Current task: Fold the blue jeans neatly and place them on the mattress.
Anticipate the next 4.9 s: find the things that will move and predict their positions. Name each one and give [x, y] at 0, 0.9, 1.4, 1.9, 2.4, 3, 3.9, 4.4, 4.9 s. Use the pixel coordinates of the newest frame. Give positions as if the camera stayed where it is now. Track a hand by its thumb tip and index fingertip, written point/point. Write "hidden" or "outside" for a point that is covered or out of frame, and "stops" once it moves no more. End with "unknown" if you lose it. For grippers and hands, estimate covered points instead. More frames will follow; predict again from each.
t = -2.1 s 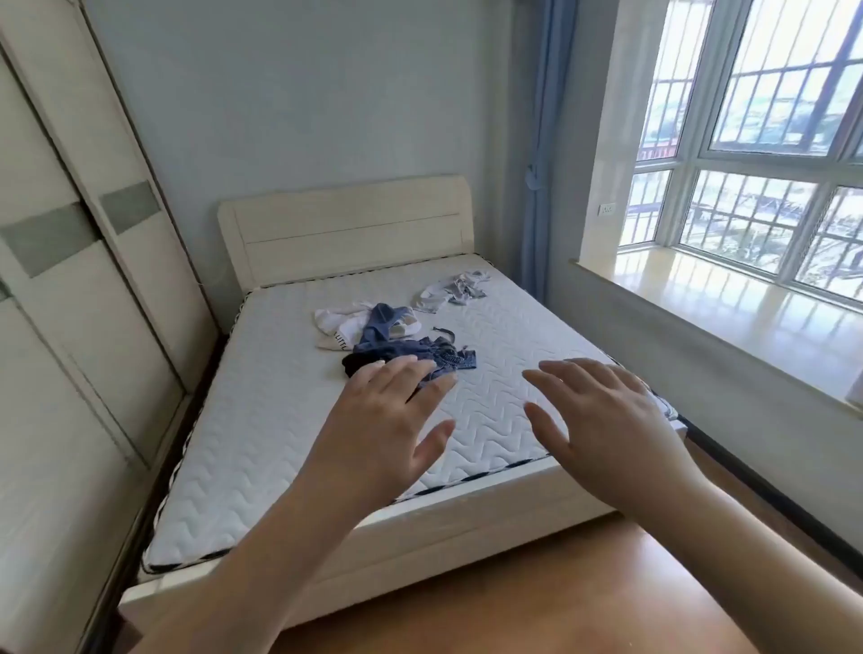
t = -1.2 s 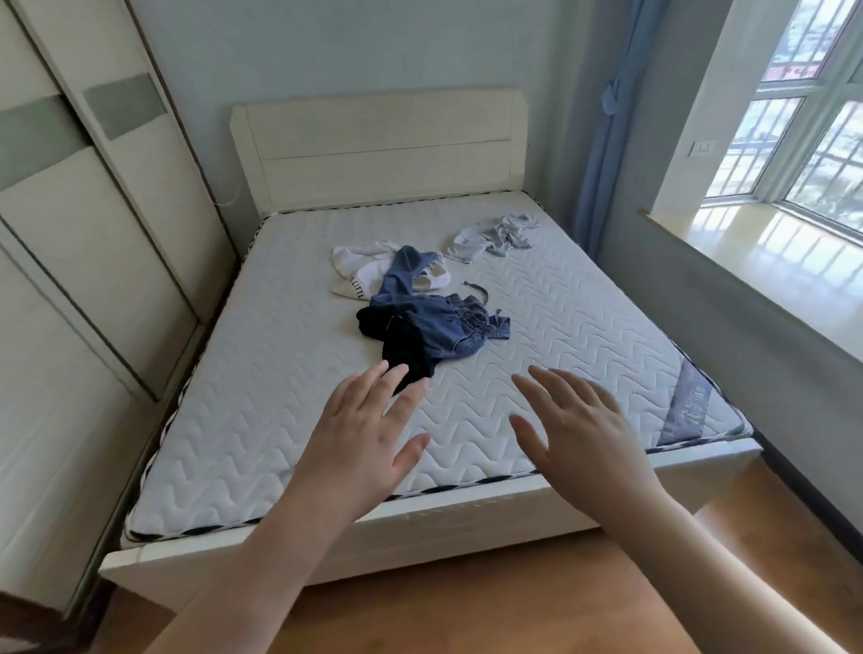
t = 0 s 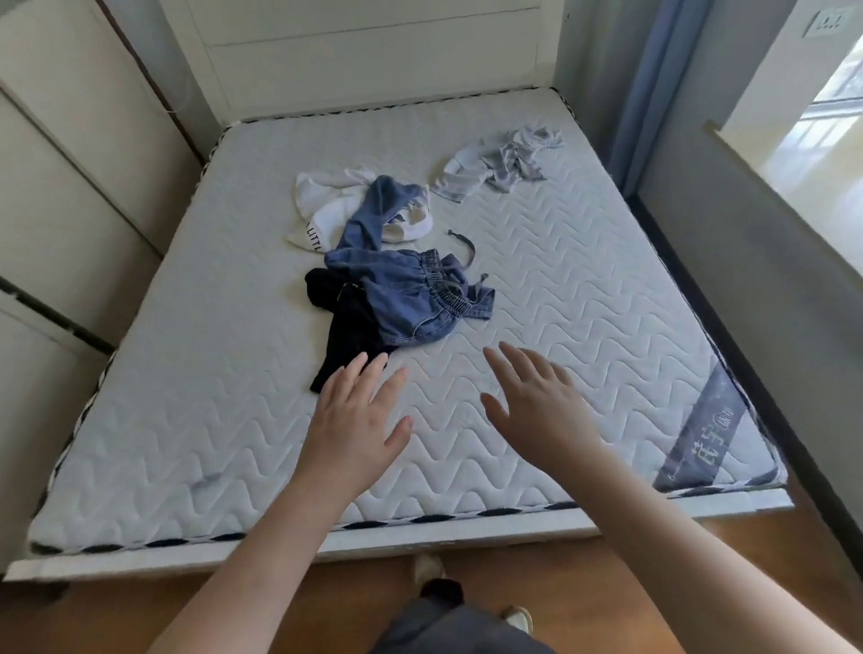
blue jeans: [398, 281] [398, 281] [398, 281] [399, 282] [413, 277] [467, 291] [470, 305] [468, 309] [470, 299]
left hand: [404, 415]/[393, 377] [411, 317]/[407, 302] [435, 326]/[432, 306] [436, 343]/[435, 327] [445, 337]/[449, 329] [528, 335]/[517, 328] [526, 357]/[530, 353] [532, 376]/[520, 360] [542, 336]/[541, 323]
right hand: [486, 396]/[494, 354] [468, 302]/[474, 271] [460, 305]/[465, 286] [451, 305]/[459, 308] [472, 309]/[469, 299] [556, 372]/[542, 359] [559, 395]/[548, 382] [560, 395]/[551, 381] [565, 399]/[559, 388]

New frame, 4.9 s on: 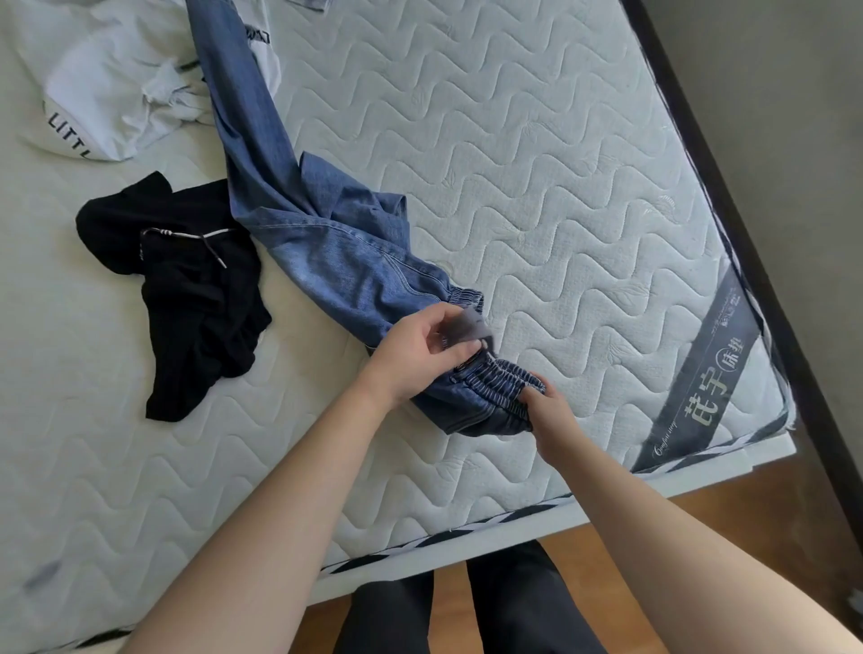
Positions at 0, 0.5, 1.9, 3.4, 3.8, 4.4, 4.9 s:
blue jeans: [344, 263] [348, 269] [381, 245] hidden hidden hidden hidden
left hand: [476, 347]/[472, 328] [412, 415]/[403, 420] [452, 297]/[435, 292] unknown
right hand: [522, 398]/[513, 375] [524, 389]/[515, 366] [561, 389]/[566, 367] unknown

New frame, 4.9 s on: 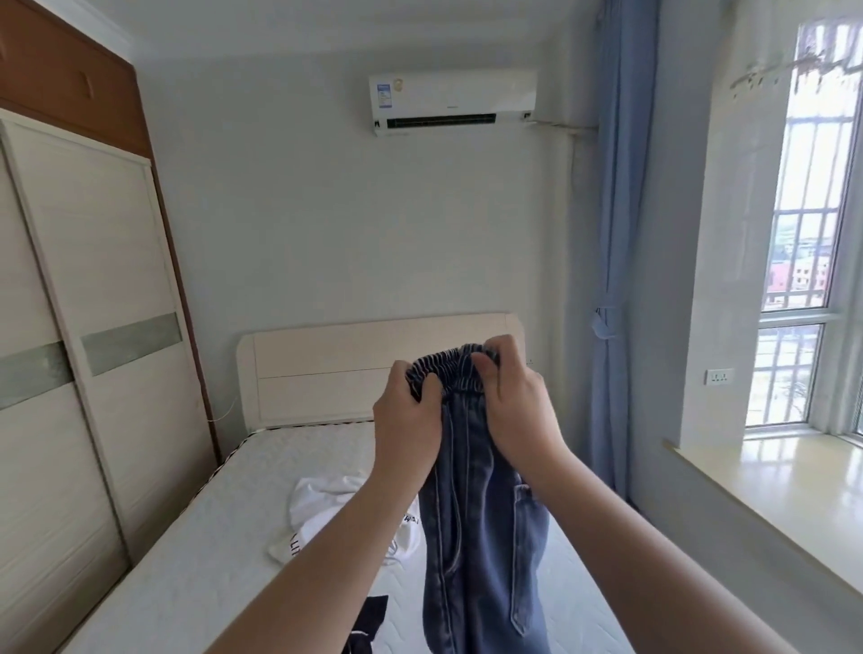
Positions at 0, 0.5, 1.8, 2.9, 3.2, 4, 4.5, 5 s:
blue jeans: [479, 519] [463, 545] [426, 611] outside outside [615, 534] [650, 625] outside
left hand: [429, 373]/[426, 389] [432, 392]/[423, 409] [297, 531]/[324, 437] [461, 537]/[461, 491] [450, 517]/[448, 479] [481, 508]/[463, 473] [530, 605]/[511, 592] outside
right hand: [478, 351]/[484, 363] [470, 390]/[458, 373] [396, 479]/[416, 456] outside [556, 639]/[538, 639] [727, 458]/[725, 430] [733, 510]/[723, 500] outside

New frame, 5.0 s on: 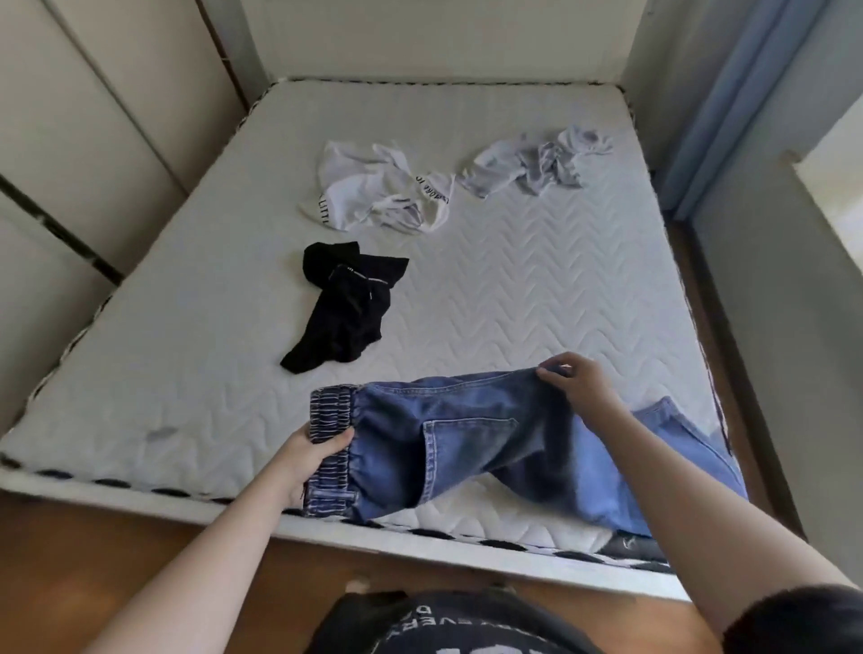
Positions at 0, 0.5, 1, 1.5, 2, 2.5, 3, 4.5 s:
blue jeans: [519, 438] [411, 453] [362, 458] [390, 445] [390, 445] [390, 445] [392, 444] [364, 427]
left hand: [353, 435]/[349, 429] [223, 442]/[218, 443] [188, 438]/[186, 438] [238, 417]/[244, 395] [267, 425]/[277, 412] [370, 435]/[390, 419] [448, 465]/[469, 446] [296, 389]/[311, 395]
right hand: [535, 377]/[541, 375] [388, 396]/[388, 391] [326, 382]/[335, 382] [297, 413]/[291, 391] [336, 426]/[342, 406] [438, 450]/[455, 434] [560, 497]/[605, 501] [352, 417]/[358, 411]

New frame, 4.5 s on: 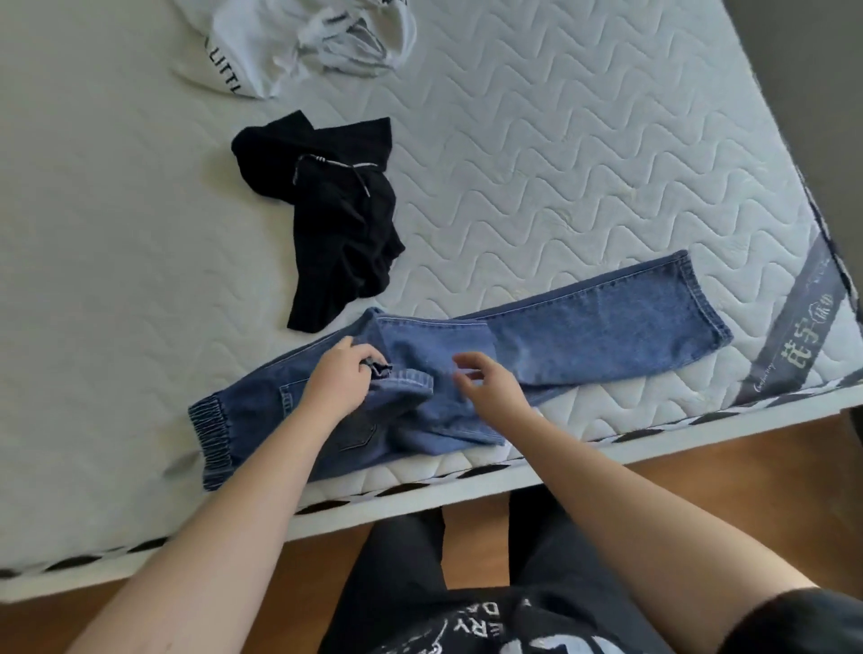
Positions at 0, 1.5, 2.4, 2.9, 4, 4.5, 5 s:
blue jeans: [452, 371] [550, 366] [536, 376] [516, 374] [486, 380] stops
left hand: [361, 364]/[384, 364] [670, 285]/[654, 279] [719, 256]/[703, 268] [693, 258]/[682, 263] [625, 273]/[626, 263] [439, 351]/[424, 314] [404, 365]/[400, 355]
right hand: [455, 374]/[453, 361] [698, 353]/[696, 346] [771, 356]/[773, 383] [738, 346]/[747, 356] [690, 340]/[686, 335] [524, 381]/[522, 356] [420, 406]/[433, 390]

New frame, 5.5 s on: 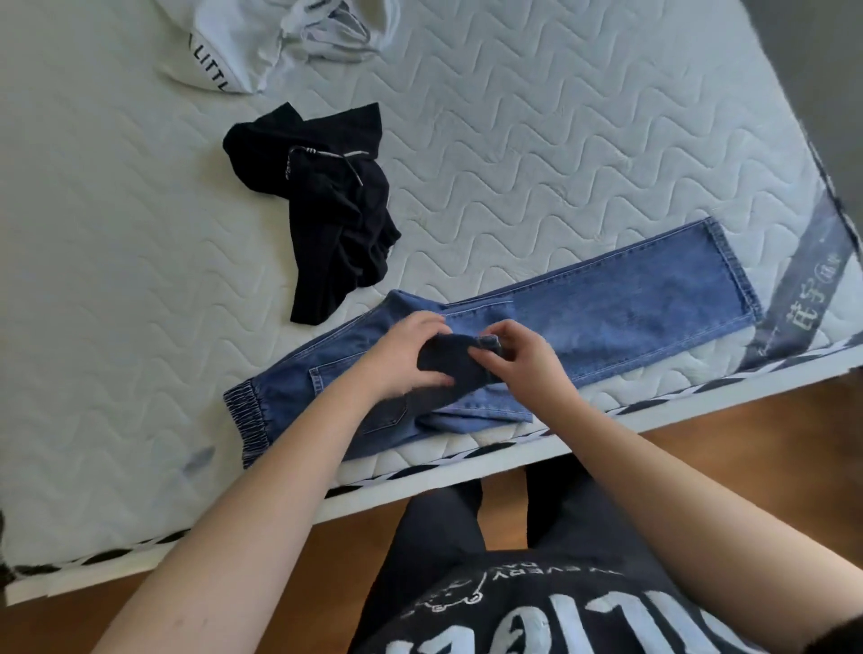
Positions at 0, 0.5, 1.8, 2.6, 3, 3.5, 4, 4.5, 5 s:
blue jeans: [479, 351] [492, 366] [556, 343] [542, 361] [524, 369] [542, 354] [506, 357] stops
left hand: [451, 383]/[450, 339] [586, 317]/[591, 323] [842, 199]/[827, 201] [737, 226]/[720, 225] [703, 234]/[699, 222] [734, 216]/[728, 211] [668, 255]/[673, 245] [504, 311]/[504, 298] [425, 318]/[414, 301]
right hand: [470, 351]/[481, 343] [593, 414]/[600, 398] outside [780, 310]/[786, 321] [745, 310]/[755, 311] [777, 298]/[792, 303] [729, 302]/[726, 291] [580, 300]/[569, 287] [469, 306]/[464, 287]

